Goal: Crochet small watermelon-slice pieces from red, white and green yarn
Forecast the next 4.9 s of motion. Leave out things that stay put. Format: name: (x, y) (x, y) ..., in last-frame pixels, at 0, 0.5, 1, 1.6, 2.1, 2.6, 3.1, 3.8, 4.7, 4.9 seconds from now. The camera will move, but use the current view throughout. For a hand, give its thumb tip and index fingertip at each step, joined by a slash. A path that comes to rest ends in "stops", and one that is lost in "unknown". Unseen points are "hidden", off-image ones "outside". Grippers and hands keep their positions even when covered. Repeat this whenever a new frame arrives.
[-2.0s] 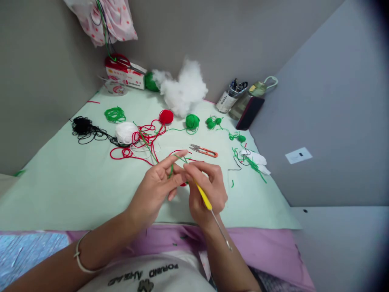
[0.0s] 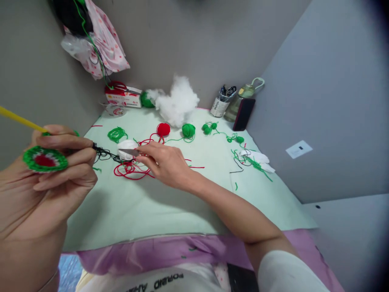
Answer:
yellow-handled crochet hook: hidden (192, 188) (204, 172) (207, 189) (198, 200) (197, 207) (201, 189) (199, 189) (206, 181) (208, 181)
crocheted watermelon piece: hidden (165, 193) (178, 195) (169, 182) (173, 186) (172, 182) (172, 186) (174, 189) (172, 193) (175, 198)
orange thread snips: (135, 152) (181, 169) stops
right hand: (137, 157)/(135, 154) (175, 183)/(166, 178) (188, 168)/(188, 173) (200, 181)/(190, 186) (184, 194)/(176, 192) (185, 195)/(176, 186) (188, 186)/(180, 185) (186, 187)/(179, 186) (199, 177)/(192, 186) (200, 179)/(194, 188)

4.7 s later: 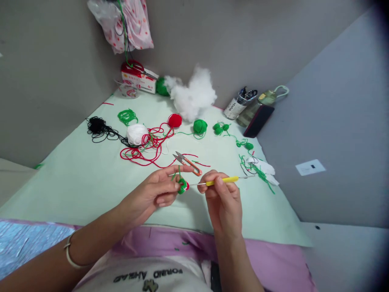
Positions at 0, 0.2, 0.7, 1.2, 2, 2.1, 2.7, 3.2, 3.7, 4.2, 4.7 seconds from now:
yellow-handled crochet hook: (222, 181) (225, 182) (224, 185) (229, 188) (240, 193) (242, 193) (246, 157) (229, 144) (218, 149) (222, 144) (212, 147)
crocheted watermelon piece: (183, 186) (185, 192) (185, 194) (183, 192) (181, 189) (184, 188) (205, 166) (206, 139) (196, 147) (208, 153) (196, 156)
left hand: (186, 186)/(194, 171) (190, 191)/(194, 166) (190, 193)/(199, 171) (186, 193)/(192, 160) (185, 188)/(195, 171) (184, 185)/(194, 171) (208, 161)/(208, 149) (191, 127)/(178, 128) (199, 144)/(196, 146) (189, 137)/(182, 142) (183, 144)/(177, 142)
right hand: (216, 176)/(207, 183) (217, 178)/(208, 186) (219, 180)/(209, 189) (221, 183)/(211, 188) (231, 189)/(219, 194) (235, 187)/(222, 193) (237, 153)/(226, 150) (208, 139)/(209, 139) (199, 144)/(200, 146) (209, 143)/(209, 146) (198, 148)/(199, 151)

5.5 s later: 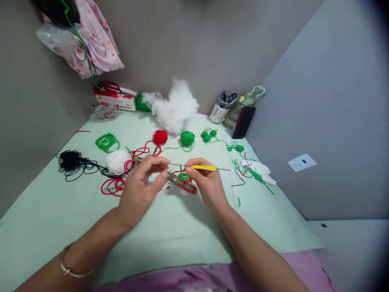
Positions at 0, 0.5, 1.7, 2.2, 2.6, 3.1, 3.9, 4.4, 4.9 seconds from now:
yellow-handled crochet hook: (204, 167) (198, 172) (197, 172) (201, 170) (203, 174) (211, 186) (224, 223) (210, 232) (212, 250)
crocheted watermelon piece: (183, 175) (178, 178) (181, 179) (179, 179) (183, 181) (185, 182) (191, 208) (183, 203) (181, 198)
left hand: (168, 169)/(168, 164) (178, 174)/(175, 179) (174, 179)/(179, 179) (180, 179)/(178, 176) (181, 182)/(176, 184) (175, 187)/(181, 190) (187, 207)/(193, 201) (190, 202)/(192, 182) (182, 198)/(183, 176)
right hand: (186, 167)/(187, 167) (179, 176)/(181, 174) (181, 181)/(182, 178) (180, 180)/(186, 177) (185, 181)/(187, 179) (187, 184)/(192, 183) (193, 208)/(196, 214) (196, 212)/(184, 207) (196, 224)/(189, 221)

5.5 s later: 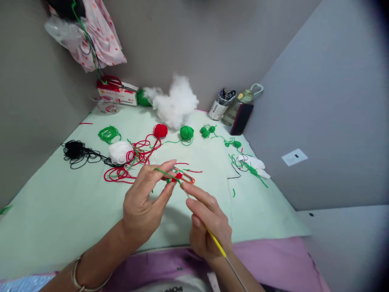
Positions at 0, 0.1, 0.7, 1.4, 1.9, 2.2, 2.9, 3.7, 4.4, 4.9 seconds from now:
yellow-handled crochet hook: (213, 237) (215, 236) (220, 192) (209, 229) (186, 223) (224, 197) (224, 206) (218, 219) (215, 225) (213, 224)
left hand: (169, 180)/(175, 161) (168, 179)/(177, 162) (172, 181)/(189, 175) (177, 181)/(176, 165) (177, 178)/(175, 161) (178, 181)/(176, 164) (180, 180)/(178, 162) (183, 185)/(185, 164) (181, 182)/(184, 168) (174, 183)/(182, 168)
right hand: (195, 219)/(185, 202) (193, 217)/(184, 201) (209, 187)/(197, 184) (192, 205)/(180, 198) (175, 203)/(166, 200) (205, 192)/(193, 193) (205, 197)/(192, 197) (200, 203)/(193, 196) (198, 210)/(189, 200) (196, 209)/(186, 202)

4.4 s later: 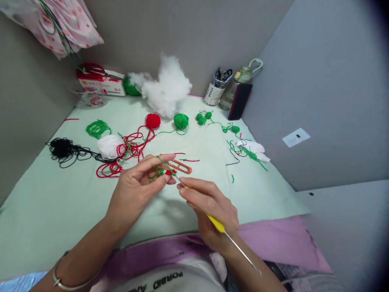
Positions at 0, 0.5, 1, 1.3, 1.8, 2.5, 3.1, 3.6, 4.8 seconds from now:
yellow-handled crochet hook: (208, 216) (207, 214) (210, 214) (210, 223) (201, 221) (214, 211) (210, 226) (200, 211) (201, 237)
crocheted watermelon piece: (168, 173) (166, 173) (166, 174) (165, 174) (169, 176) (169, 177) (170, 178) (174, 181) (173, 177)
left hand: (172, 173)/(175, 158) (166, 174)/(173, 158) (164, 173)/(173, 162) (162, 172)/(171, 164) (171, 176)/(173, 163) (172, 177)/(173, 162) (174, 180)/(175, 169) (179, 180)/(176, 161) (173, 177)/(164, 153)
right hand: (191, 201)/(178, 192) (189, 200)/(175, 194) (192, 204)/(179, 194) (192, 206)/(179, 197) (187, 207)/(176, 198) (196, 201)/(183, 192) (190, 207)/(180, 197) (187, 193)/(176, 184) (180, 212)/(170, 206)

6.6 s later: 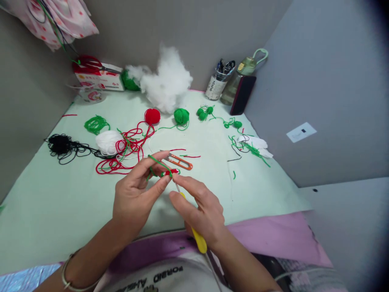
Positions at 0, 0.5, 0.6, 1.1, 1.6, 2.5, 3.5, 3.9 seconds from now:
yellow-handled crochet hook: (194, 226) (185, 219) (188, 216) (205, 211) (210, 212) (220, 206) (216, 186) (215, 182)
crocheted watermelon piece: (171, 172) (170, 171) (171, 175) (171, 177) (171, 174) (172, 175) (182, 181) (183, 181)
left hand: (171, 175)/(167, 153) (173, 174)/(169, 155) (176, 175)/(170, 154) (177, 175)/(176, 151) (174, 176)/(172, 150) (177, 175)/(174, 152) (183, 181)/(183, 163) (182, 178)/(183, 160)
right hand: (178, 199)/(164, 200) (172, 192)/(160, 192) (174, 191)/(162, 190) (189, 193)/(175, 187) (190, 197)/(180, 189) (195, 194)/(186, 189) (199, 179)/(190, 179) (198, 176)/(189, 174)

